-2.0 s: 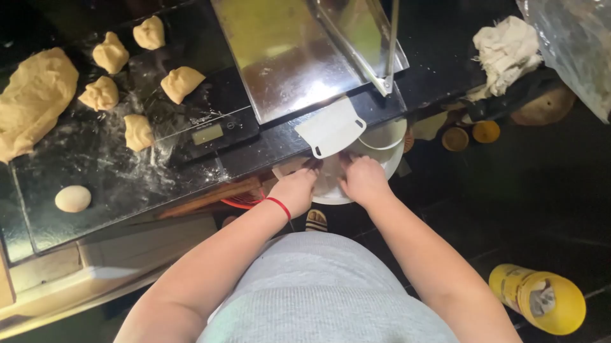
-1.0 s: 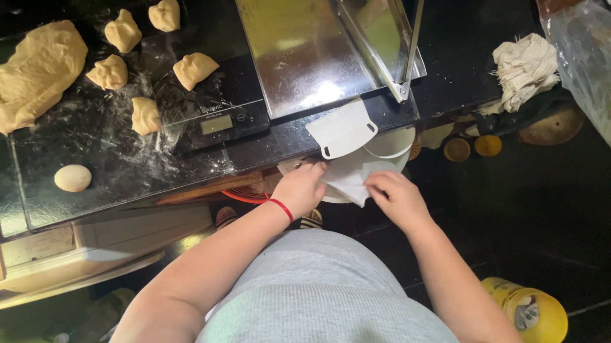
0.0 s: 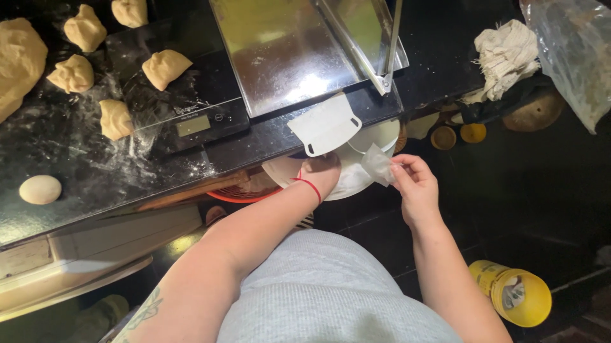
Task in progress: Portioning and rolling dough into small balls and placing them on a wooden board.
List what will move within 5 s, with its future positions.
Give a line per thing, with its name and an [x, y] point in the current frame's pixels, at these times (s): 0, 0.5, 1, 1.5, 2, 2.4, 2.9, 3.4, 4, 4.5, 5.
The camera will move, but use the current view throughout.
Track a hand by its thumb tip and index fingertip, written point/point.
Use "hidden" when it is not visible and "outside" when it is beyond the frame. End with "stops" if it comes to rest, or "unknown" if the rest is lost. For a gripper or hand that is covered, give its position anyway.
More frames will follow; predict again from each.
stack of white paper squares: [349, 175] [347, 170] [322, 181] [310, 180] [258, 206] [81, 262] outside outside outside outside outside
smooth round dough ball: [40, 190] [40, 190] [40, 190] [40, 190] [40, 190] [40, 190] [40, 190] [40, 190] [40, 190] [32, 191] outside
translucent paper square: [378, 165] [386, 168] [369, 170] [353, 172] [337, 174] [196, 187] outside outside outside stops
left hand: [336, 167]/[329, 159] [332, 167]/[326, 169] [337, 152]/[336, 162] [300, 174]/[294, 171] [251, 203]/[252, 191] [65, 269]/[78, 258] outside outside outside outside outside
right hand: [392, 165]/[392, 159] [404, 167]/[404, 161] [325, 185]/[322, 175] [351, 173]/[356, 157] [353, 174]/[351, 168] [215, 176]/[211, 177] outside outside outside [25, 205]/[18, 188] outside

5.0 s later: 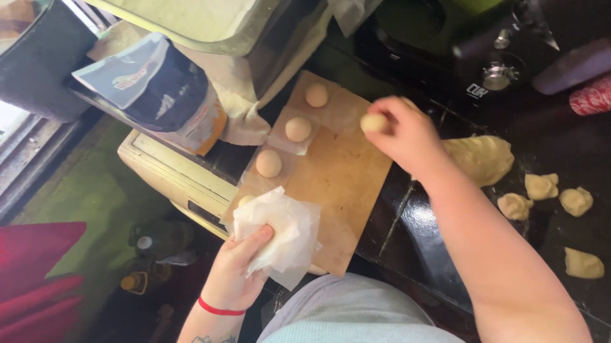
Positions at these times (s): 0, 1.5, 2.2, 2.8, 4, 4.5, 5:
stack of white paper squares: [278, 234] [314, 186] [314, 182] [298, 176] [311, 172] [291, 163] [301, 185]
smooth round dough ball: [373, 123] [352, 106] stops
translucent paper square: hidden [373, 136] [385, 128] stops
translucent paper square: hidden hidden hidden [319, 159] [334, 140] stops
translucent paper square: hidden hidden hidden hidden [351, 196] [367, 164] [372, 164]
left hand: [268, 227]/[276, 213] [312, 184]/[306, 169] [318, 177]/[311, 164] [300, 173]/[292, 162] [316, 168]/[309, 156] [300, 158]/[291, 146] [312, 185]/[299, 170]
right hand: [371, 133]/[371, 114] [392, 125]/[396, 124] [345, 160]/[339, 160] [332, 159]/[332, 156] [358, 179]/[356, 175] [381, 167]/[384, 174] [331, 187]/[336, 185]

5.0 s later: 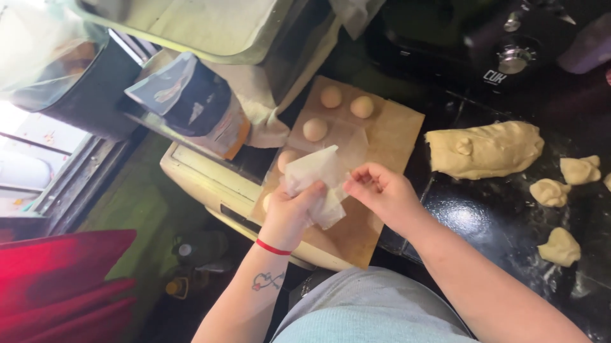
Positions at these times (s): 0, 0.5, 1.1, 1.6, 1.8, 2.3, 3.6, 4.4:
stack of white paper squares: [317, 184] [264, 186] [330, 212] [349, 203] [331, 220] [328, 218] [340, 209] [272, 212]
translucent paper square: [333, 186] [330, 173] [327, 168] stops
translucent paper square: hidden hidden hidden [358, 183] [374, 171] [364, 184] [368, 207] [369, 191]
left hand: [326, 182]/[315, 170] [269, 182]/[262, 173] [343, 205]/[335, 193] [349, 209]/[347, 202] [335, 206]/[336, 199] [334, 206]/[332, 178] [343, 195]/[344, 189] [262, 200]/[260, 199]
right hand: [345, 184]/[350, 182] [346, 168]/[352, 169] [341, 189]/[331, 178] [373, 173]/[374, 170] [397, 156]/[396, 154] [387, 168]/[387, 167] [372, 197]/[378, 194] [358, 211]/[371, 211]

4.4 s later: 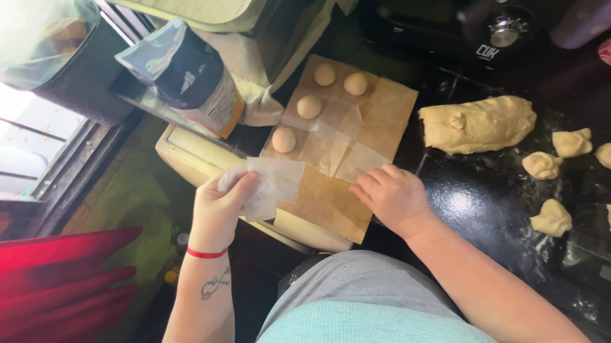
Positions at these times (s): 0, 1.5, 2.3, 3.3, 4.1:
stack of white paper squares: [266, 186] hidden [315, 217] [290, 208] [299, 177]
translucent paper square: hidden [313, 188] [345, 188] [344, 209] hidden
left hand: [256, 174]/[254, 173] [286, 232]/[300, 205] [329, 206]/[333, 199] [283, 191]/[291, 187] [270, 177]/[287, 158]
right hand: [352, 186]/[365, 186] [335, 178]/[337, 179] [363, 177]/[359, 176] [363, 200]/[363, 201] [371, 216]/[366, 213]

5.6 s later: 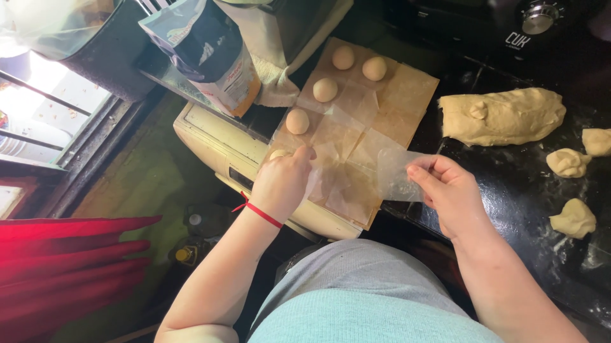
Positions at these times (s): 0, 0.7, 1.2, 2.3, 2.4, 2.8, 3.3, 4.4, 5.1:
small lumpy dough piece: [573, 219] [573, 219] [573, 219] [573, 219] [573, 219] [573, 219] [576, 226] [556, 211] [546, 215]
translucent paper square: [402, 175] [415, 191] [388, 239] outside outside hidden hidden hidden hidden
left hand: [305, 167]/[308, 161] [292, 158]/[311, 141] [395, 207]/[407, 192] [605, 298]/[582, 253] [609, 295]/[587, 253] outside [525, 286]/[528, 273] [556, 195]/[541, 192] [577, 212]/[561, 213]
right hand: [412, 169]/[409, 167] [426, 185]/[423, 184] [392, 230]/[393, 209] outside outside outside [584, 237]/[582, 236] [552, 228]/[582, 207] [549, 240]/[557, 223]

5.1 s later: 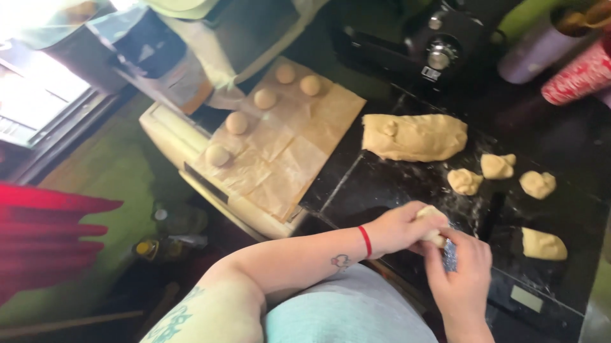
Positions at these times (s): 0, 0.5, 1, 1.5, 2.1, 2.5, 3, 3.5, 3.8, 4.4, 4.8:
small lumpy dough piece: [432, 224] [439, 230] [441, 220] [437, 225] [451, 227] [444, 217] [445, 217] [463, 229] [457, 230] [443, 231] [444, 235]
left hand: [445, 219]/[443, 222] [441, 217]/[447, 233] [456, 237]/[447, 213] [450, 225]/[452, 220] [446, 225]/[429, 211] [459, 225]/[454, 215] [464, 221]/[461, 220] [468, 215]/[468, 226] [470, 212]/[465, 240] [462, 206]/[469, 227] [454, 212]/[484, 218]
right hand: [431, 246]/[440, 232] [451, 240]/[455, 229] [445, 235]/[450, 227] [440, 240]/[452, 231] [456, 238]/[472, 223] [445, 227]/[470, 222] [448, 227]/[470, 223] [455, 230]/[475, 226] [458, 236]/[464, 224] [460, 239]/[484, 228] [443, 242]/[437, 224]

